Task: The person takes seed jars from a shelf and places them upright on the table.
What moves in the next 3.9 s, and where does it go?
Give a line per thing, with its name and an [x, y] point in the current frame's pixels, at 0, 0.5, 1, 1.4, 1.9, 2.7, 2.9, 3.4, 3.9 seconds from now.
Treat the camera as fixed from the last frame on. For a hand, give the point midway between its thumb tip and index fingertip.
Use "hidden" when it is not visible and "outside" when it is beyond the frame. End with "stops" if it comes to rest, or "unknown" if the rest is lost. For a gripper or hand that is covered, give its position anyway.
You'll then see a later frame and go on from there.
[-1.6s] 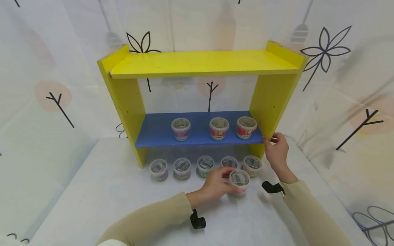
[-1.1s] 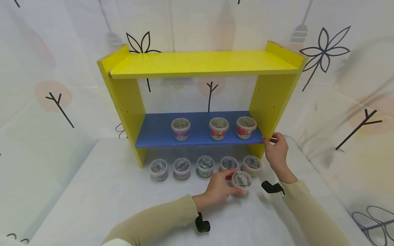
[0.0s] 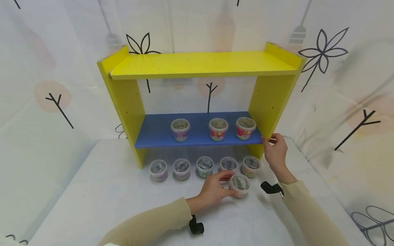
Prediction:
left hand: [243, 184] [230, 180] [214, 165] [198, 153] [181, 142] [177, 128] [179, 126] [183, 124] [185, 125]

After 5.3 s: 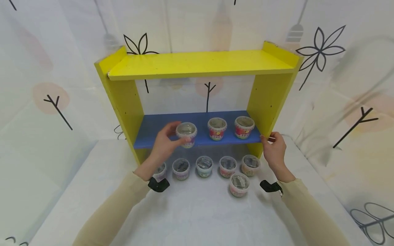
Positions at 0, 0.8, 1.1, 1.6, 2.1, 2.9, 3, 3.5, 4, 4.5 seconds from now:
seed jar with purple label: [187, 135] [196, 146] [199, 151] [206, 163] [212, 175] [216, 184] stops
left hand: [190, 130] [200, 142] [204, 147] [211, 159] [217, 172] [221, 181] [221, 181] [222, 183] [220, 182] [212, 178]

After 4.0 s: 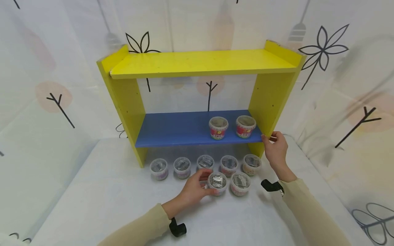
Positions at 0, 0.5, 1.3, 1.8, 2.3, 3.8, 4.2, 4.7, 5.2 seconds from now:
seed jar with red label: [218, 128] [218, 128] [218, 128] [218, 128] [218, 128] [219, 128] [215, 127] [209, 128] [204, 135]
left hand: [221, 181] [213, 177] [210, 150] [212, 135] [215, 127] [225, 122] [222, 121] [216, 122] [210, 129]

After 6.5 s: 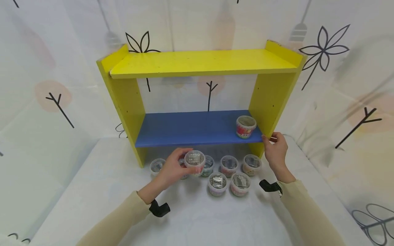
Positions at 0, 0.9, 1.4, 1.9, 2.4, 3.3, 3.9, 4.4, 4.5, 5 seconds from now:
seed jar with red label: [195, 163] [193, 177] [194, 180] [194, 186] stops
left hand: [202, 160] [200, 173] [201, 178] [200, 184] [200, 184] [196, 162] [213, 141] [230, 128] [233, 126] [244, 119]

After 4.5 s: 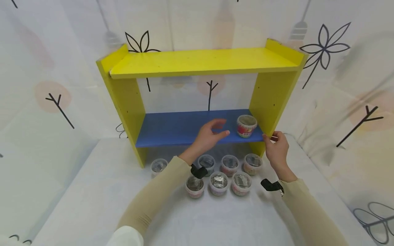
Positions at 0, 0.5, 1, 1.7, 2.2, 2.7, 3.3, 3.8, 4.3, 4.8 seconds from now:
seed jar with red label: [246, 126] [246, 126] [246, 126] [246, 126] [241, 125] [231, 123] [217, 126] [199, 131] [177, 141] [165, 154]
left hand: [234, 126] [245, 119] [251, 120] [252, 120] [248, 119] [236, 116] [223, 119] [205, 126] [182, 137] [169, 149]

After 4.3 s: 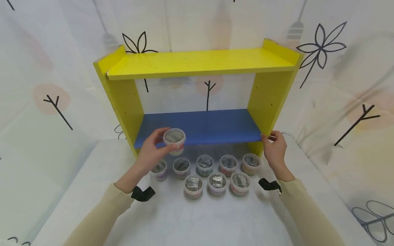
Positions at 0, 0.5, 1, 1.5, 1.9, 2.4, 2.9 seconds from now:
seed jar with red label: [175, 141] [163, 154] [162, 168] [163, 179] [166, 186] [167, 190] [167, 190]
left hand: [179, 138] [167, 150] [167, 165] [168, 177] [170, 183] [171, 187] [171, 187]

